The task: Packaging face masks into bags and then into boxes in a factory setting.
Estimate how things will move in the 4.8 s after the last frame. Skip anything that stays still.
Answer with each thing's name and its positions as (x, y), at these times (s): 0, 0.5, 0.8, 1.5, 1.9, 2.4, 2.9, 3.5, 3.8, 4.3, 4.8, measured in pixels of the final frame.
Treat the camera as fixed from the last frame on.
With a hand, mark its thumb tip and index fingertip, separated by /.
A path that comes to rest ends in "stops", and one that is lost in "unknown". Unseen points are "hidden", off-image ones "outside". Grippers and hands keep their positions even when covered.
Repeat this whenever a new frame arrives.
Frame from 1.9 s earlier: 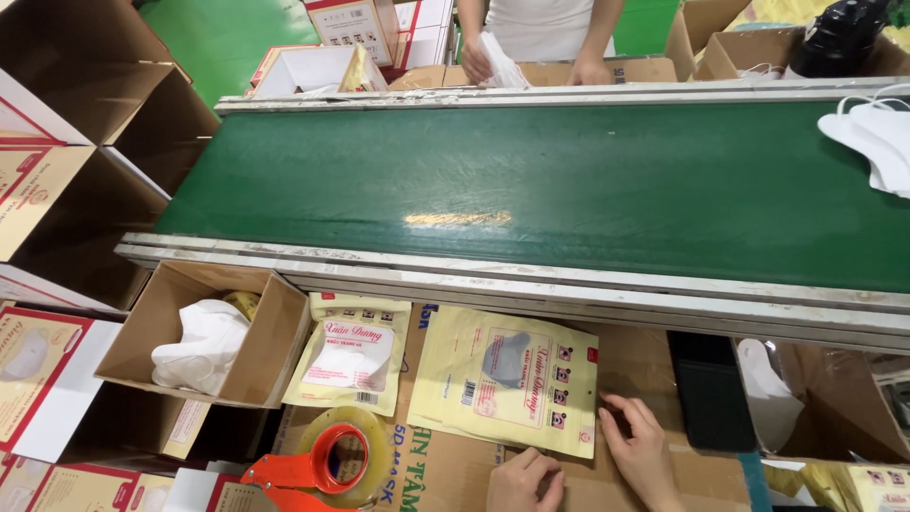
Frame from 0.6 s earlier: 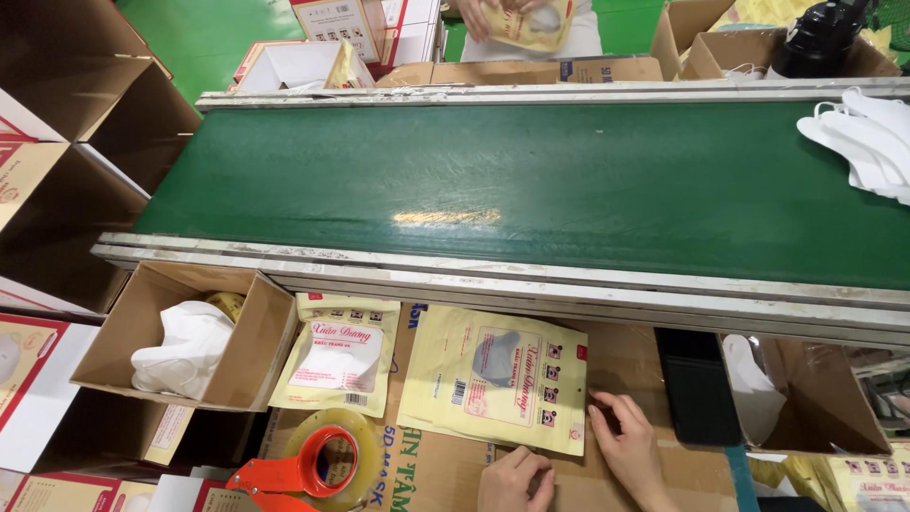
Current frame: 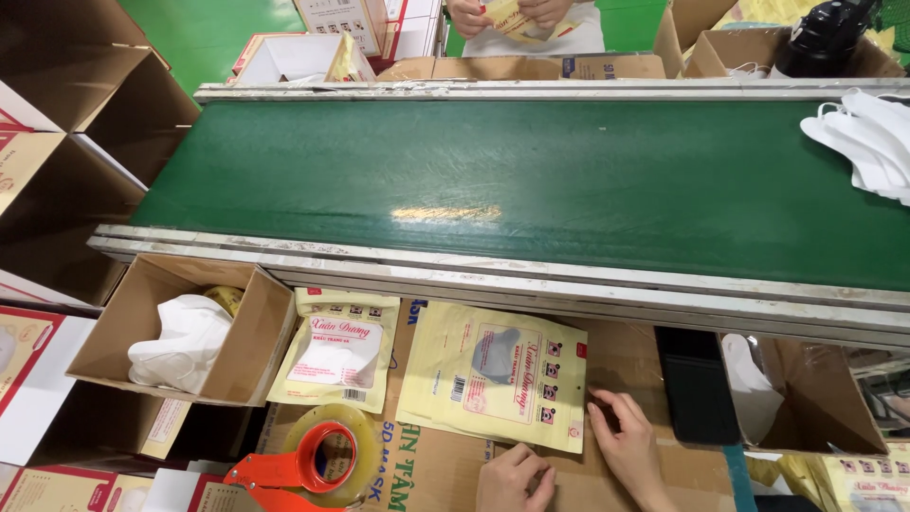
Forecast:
stack of white face masks: (863, 145) (863, 145) (892, 148) (646, 353) (654, 463) (641, 461) (607, 390) (693, 394) (683, 391) (693, 407) (648, 427)
yellow mask bag: (496, 374) (496, 374) (496, 374) (496, 374) (496, 374) (496, 374) (496, 374) (495, 351) (491, 353) (494, 353) (568, 343)
left hand: (550, 472)/(544, 470) (548, 477)/(545, 475) (544, 478)/(540, 475) (561, 397)/(515, 325) (595, 472)/(583, 428) (622, 476)/(603, 430) (575, 429)/(558, 399) (560, 377)/(543, 356) (557, 374)/(541, 367) (548, 369)/(534, 369) (566, 406)/(569, 376)
right hand: (592, 409)/(597, 392) (644, 300)/(652, 271) (716, 196)/(778, 126) (671, 401)/(651, 375) (615, 507)/(652, 386) (618, 478)/(644, 384) (631, 469)/(621, 426) (742, 464)/(736, 437) (733, 462)/(723, 428) (737, 473)/(723, 437) (711, 489)/(676, 450)

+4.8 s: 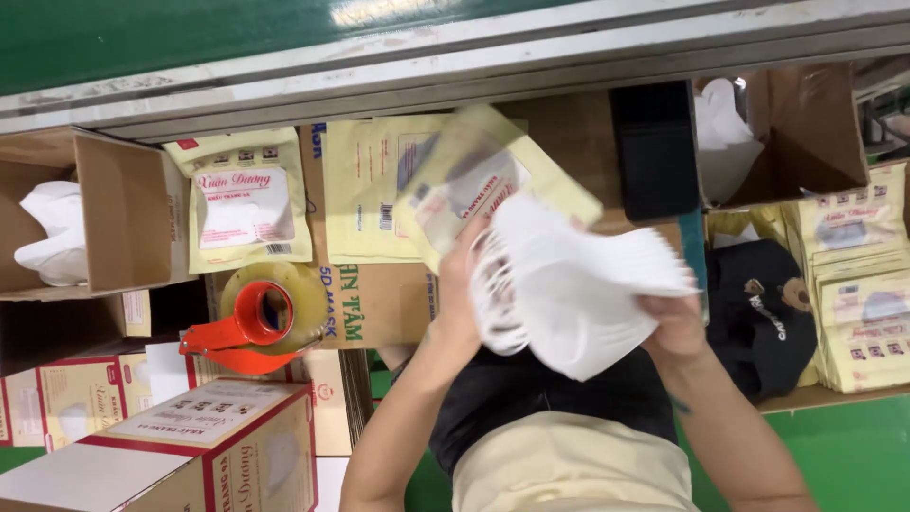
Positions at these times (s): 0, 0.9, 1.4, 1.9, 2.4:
yellow mask bag: (483, 185) (480, 230) (512, 313) (489, 323) (383, 255)
left hand: (505, 248)/(505, 213) (540, 312)/(545, 280) (546, 314)/(539, 258) (523, 302)/(518, 291) (404, 265)/(371, 221)
right hand: (672, 297)/(640, 259) (588, 298)/(580, 278) (572, 310)/(579, 251) (555, 297)/(547, 283) (588, 266)/(585, 211)

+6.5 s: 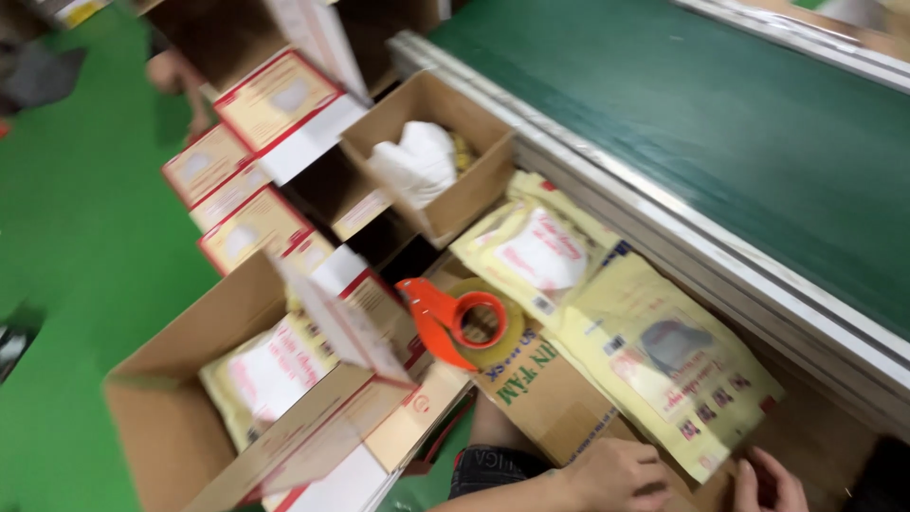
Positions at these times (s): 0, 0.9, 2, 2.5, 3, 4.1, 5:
stack of white face masks: hidden outside outside outside (743, 502) outside hidden
yellow mask bag: (668, 363) (668, 363) (668, 363) (668, 363) (668, 363) (725, 368) (687, 494)
left hand: (666, 497)/(651, 487) (647, 487)/(651, 479) outside/(751, 457) outside/(772, 483) outside/(741, 488) (731, 436)/(743, 413) outside

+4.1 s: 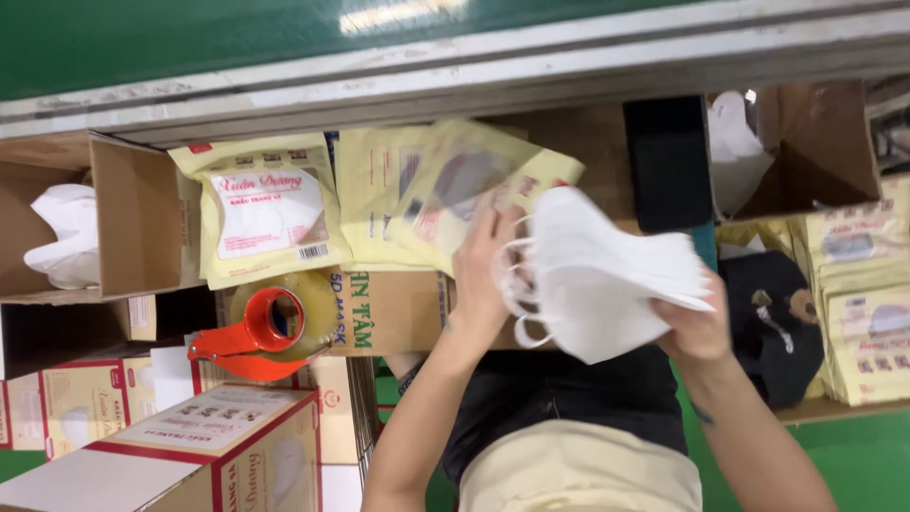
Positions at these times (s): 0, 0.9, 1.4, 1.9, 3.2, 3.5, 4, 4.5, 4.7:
yellow mask bag: (267, 210) (267, 210) (267, 210) (267, 210) hidden hidden outside hidden hidden
yellow mask bag: (476, 192) (514, 339) (532, 344) (519, 412) (267, 237) (262, 233) outside outside outside
left hand: (524, 240)/(513, 216) (607, 346)/(587, 277) (548, 312)/(534, 302) (540, 336)/(521, 329) (259, 240)/(241, 220) (255, 232)/(239, 217) outside outside outside
right hand: (661, 297)/(659, 250) (584, 328)/(575, 296) (571, 272)/(566, 261) (570, 300)/(560, 290) (568, 292)/(563, 251) (537, 296)/(533, 268) (569, 265)/(562, 243) (566, 179)/(558, 168) (511, 245)/(500, 225)

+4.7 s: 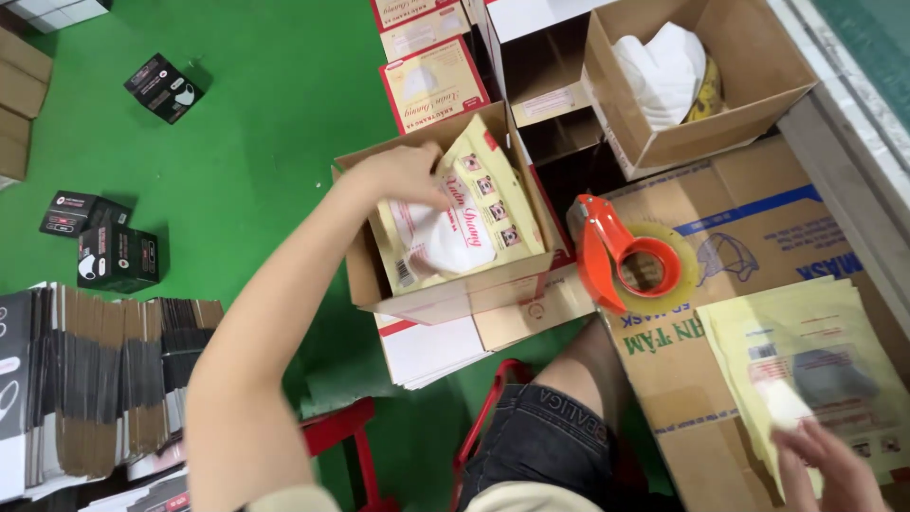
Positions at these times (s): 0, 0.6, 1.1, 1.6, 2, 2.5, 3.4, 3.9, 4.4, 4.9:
yellow mask bag: (458, 213) (433, 239) (444, 240) (447, 244) (401, 214) hidden hidden hidden hidden hidden
cream and red mask carton: (448, 228) (417, 226) (423, 238) (416, 241) (401, 233) (408, 248) (407, 241) (412, 235) (418, 243) (410, 236)
orange tape dispenser: (634, 260) (634, 260) (634, 260) (634, 260) (634, 260) (578, 241) (441, 255) (445, 256) (440, 247) (574, 239)
left hand: (440, 212)/(443, 192) (343, 280)/(321, 219) (431, 258)/(443, 214) (444, 279)/(448, 215) (403, 257)/(413, 233) (388, 301)/(390, 259) (367, 291)/(359, 259) (324, 256)/(336, 257) (370, 290)/(348, 233) (371, 302)/(342, 227)
right hand: (787, 453)/(809, 438) (464, 250)/(435, 238) (476, 268)/(455, 244) (476, 292)/(498, 216) (419, 320)/(434, 255) (539, 258)/(556, 244) (457, 226)/(451, 228) (449, 241)/(467, 239) (405, 247)/(451, 232) (569, 240)/(608, 219)

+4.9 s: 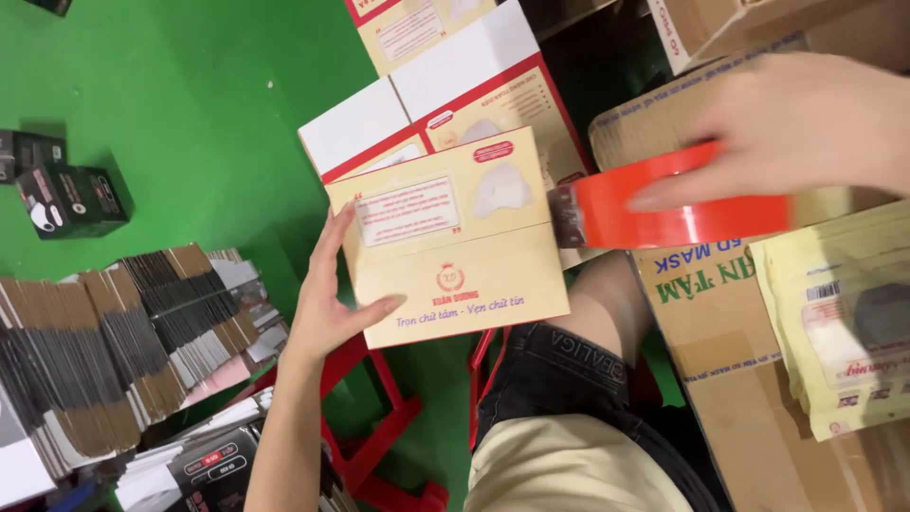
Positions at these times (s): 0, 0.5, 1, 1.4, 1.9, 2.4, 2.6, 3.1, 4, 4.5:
cream and red mask carton: (448, 239) (427, 221) (436, 237) outside outside outside outside outside hidden hidden
orange tape dispenser: (675, 202) (680, 147) (722, 194) stops
cream and red mask carton: outside outside outside outside outside outside outside outside (441, 161) (588, 121)
left hand: (401, 303)/(345, 210) (353, 228)/(351, 218) (325, 270)/(347, 255) (137, 231)/(136, 177) (565, 88)/(573, 73) outside outside outside (308, 185)/(328, 209) (639, 370)/(657, 358)
right hand: (673, 211)/(730, 167) (614, 209)/(688, 201) (666, 263)/(720, 212) (741, 309)/(764, 277) (507, 237)/(513, 199) (504, 227)/(518, 186) (504, 235)/(517, 190) (500, 244)/(514, 201) (711, 504)/(711, 474) unknown

